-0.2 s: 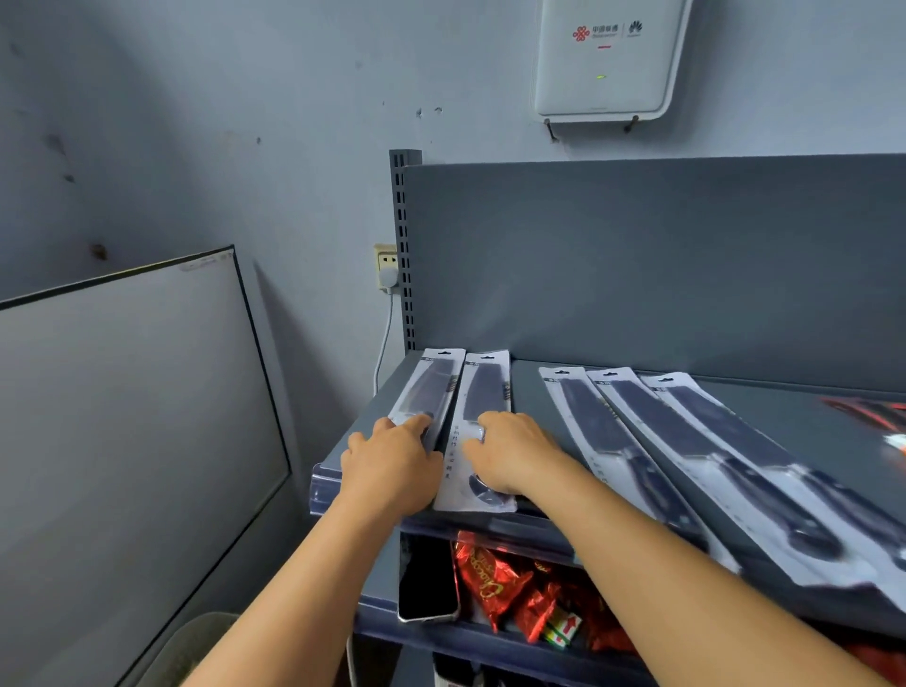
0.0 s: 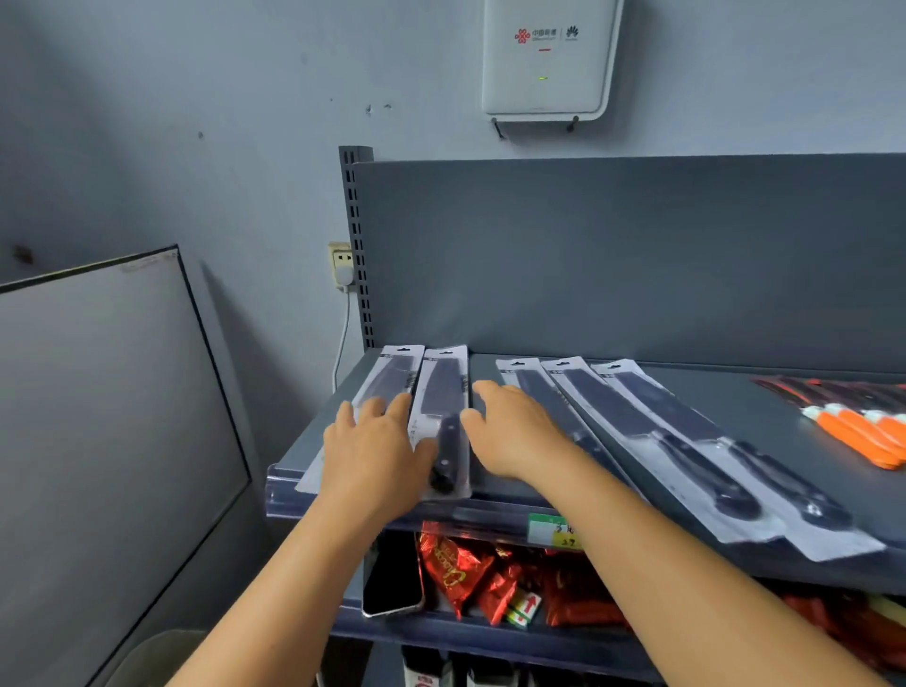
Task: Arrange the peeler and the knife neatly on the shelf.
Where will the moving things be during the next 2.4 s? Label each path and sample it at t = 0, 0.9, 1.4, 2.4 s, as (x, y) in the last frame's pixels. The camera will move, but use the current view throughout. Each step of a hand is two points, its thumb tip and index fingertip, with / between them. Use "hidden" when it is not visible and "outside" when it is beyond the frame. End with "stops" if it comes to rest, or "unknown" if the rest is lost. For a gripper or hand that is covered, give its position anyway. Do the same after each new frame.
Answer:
packaged black-handled knife: (563, 422) (559, 438) (520, 429) (526, 436)
packaged black-handled knife: (651, 436) (623, 445) (588, 434) (609, 438)
packaged black-handled knife: (719, 443) (719, 443) (719, 443) (667, 441)
left hand: (430, 425)/(409, 384) (601, 514)/(582, 478) (549, 511)/(546, 468) (658, 529)/(634, 451)
right hand: (471, 403)/(474, 384) (630, 467)/(625, 442) (586, 451)/(588, 442) (670, 459)/(701, 462)

